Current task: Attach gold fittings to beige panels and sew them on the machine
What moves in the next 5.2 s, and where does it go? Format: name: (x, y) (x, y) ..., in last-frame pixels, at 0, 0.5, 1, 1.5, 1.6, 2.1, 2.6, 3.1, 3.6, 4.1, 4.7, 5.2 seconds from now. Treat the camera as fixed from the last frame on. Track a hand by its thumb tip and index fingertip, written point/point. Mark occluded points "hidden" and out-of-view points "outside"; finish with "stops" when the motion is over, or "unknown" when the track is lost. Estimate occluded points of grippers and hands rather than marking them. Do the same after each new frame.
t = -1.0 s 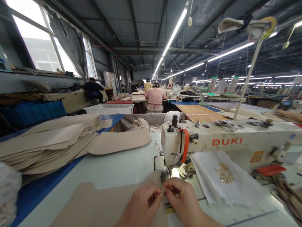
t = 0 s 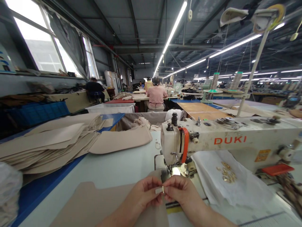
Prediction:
beige fabric panel: (112, 207) (112, 207) (112, 207) (112, 207) (112, 207) (112, 207) (112, 207) (110, 219) (110, 224) (111, 225) (112, 221) (115, 216)
small gold ring fitting: (163, 190) (159, 197) (160, 190) (158, 192) (159, 192) (160, 191) (161, 190) (156, 192) hidden hidden hidden hidden
left hand: (165, 191)/(162, 188) (156, 200)/(156, 197) (160, 194)/(155, 191) (160, 194)/(156, 192) (158, 194)/(155, 192) (161, 193)/(162, 198) (159, 188)/(162, 188) (153, 201)/(156, 188) (158, 196)/(163, 203) (159, 193)/(163, 201) (159, 195)/(163, 202) (161, 191)/(165, 199)
right hand: (163, 187)/(163, 190) (159, 208)/(162, 195) (167, 194)/(167, 197) (165, 194)/(165, 196) (164, 193)/(165, 192) (165, 194)/(164, 199) (169, 193)/(167, 199) (161, 192)/(165, 197) (162, 192)/(166, 194) (170, 190)/(167, 195) (166, 220)/(170, 219) (165, 222)/(169, 223)

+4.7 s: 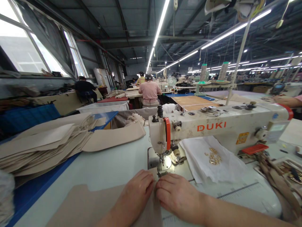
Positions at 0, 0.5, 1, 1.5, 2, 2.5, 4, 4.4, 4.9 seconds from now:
beige fabric panel: (108, 208) (111, 202) (111, 201) (111, 201) (111, 200) (109, 204) (128, 178) (128, 178) (127, 183)
left hand: (151, 182)/(154, 188) (152, 178)/(156, 184) (153, 176)/(157, 182) (153, 177)/(157, 183) (153, 176)/(157, 182) (151, 178)/(156, 183) (161, 163)/(165, 167) (161, 162)/(165, 166) (159, 165)/(166, 164)
right hand: (157, 202)/(160, 200) (156, 203)/(159, 204) (156, 203)/(160, 204) (156, 204)/(159, 205) (156, 203)/(159, 204) (156, 198)/(156, 194) (165, 177)/(164, 173) stops

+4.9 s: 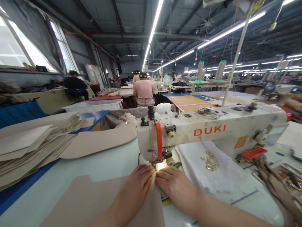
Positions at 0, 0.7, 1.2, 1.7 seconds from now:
beige fabric panel: (108, 202) (110, 197) (111, 191) (109, 199)
left hand: (150, 175)/(158, 173) (149, 183)/(157, 177) (148, 180)/(156, 174) (149, 179)/(158, 174)
right hand: (157, 189)/(156, 184) (155, 193)/(158, 191) (155, 190)/(157, 188) (155, 191)/(156, 187)

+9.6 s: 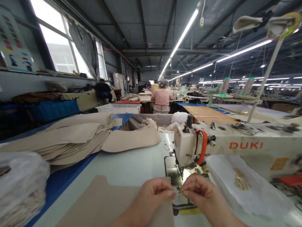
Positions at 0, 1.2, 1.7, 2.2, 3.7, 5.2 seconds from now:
beige fabric panel: (119, 206) (119, 206) (119, 206) (119, 206) (119, 206) (138, 216)
small gold ring fitting: hidden (170, 188) (169, 195) (165, 196) (168, 192) hidden
small beige fabric tab: (172, 192) (166, 187) (166, 196) (167, 197) (172, 192) (181, 185)
left hand: (176, 194)/(173, 195) (168, 178)/(164, 186) (171, 195)/(165, 193) (163, 196)/(161, 193) (166, 189)/(165, 187) (174, 189)/(179, 197)

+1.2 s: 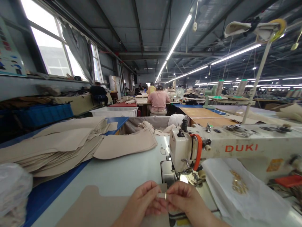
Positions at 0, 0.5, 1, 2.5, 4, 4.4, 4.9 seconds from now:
beige fabric panel: (116, 212) (116, 212) (116, 212) (116, 212) outside (130, 224) (130, 216)
small gold ring fitting: (166, 197) (165, 204) (161, 205) (164, 201) hidden hidden hidden
small beige fabric tab: (161, 196) (162, 205) (163, 206) (168, 201) (178, 192) hidden hidden
left hand: (163, 186)/(160, 194) (167, 204)/(161, 202) (158, 206)/(157, 202) (161, 198)/(161, 195) (171, 197)/(175, 206) (170, 197)/(175, 204) (173, 196)/(177, 205)
right hand: (166, 196)/(168, 198) (165, 203)/(166, 204) unknown

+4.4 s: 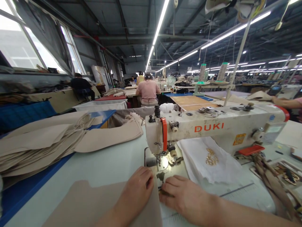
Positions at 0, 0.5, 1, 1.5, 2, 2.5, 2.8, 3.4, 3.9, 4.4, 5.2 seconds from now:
beige fabric panel: (106, 205) (107, 199) (111, 195) (111, 196) (110, 200) (116, 190) (120, 182) (122, 182) (121, 182) (118, 188) (121, 185)
left hand: (149, 178)/(153, 183) (151, 177)/(154, 184) (151, 175)/(155, 182) (152, 176)/(156, 182) (151, 178)/(156, 183) (156, 172)/(161, 175) (157, 166)/(162, 168) (157, 165)/(162, 168) (157, 166)/(161, 168) (156, 167)/(161, 167) (152, 173)/(161, 169)
right hand: (166, 206)/(161, 200) (156, 203)/(159, 202) (156, 203)/(159, 203) (156, 200)/(158, 201) (157, 195)/(155, 190) (160, 186)/(159, 181) (162, 180)/(160, 176) (162, 179)/(160, 175) (162, 177)/(159, 174) (161, 185)/(159, 181) (161, 182)/(162, 181)

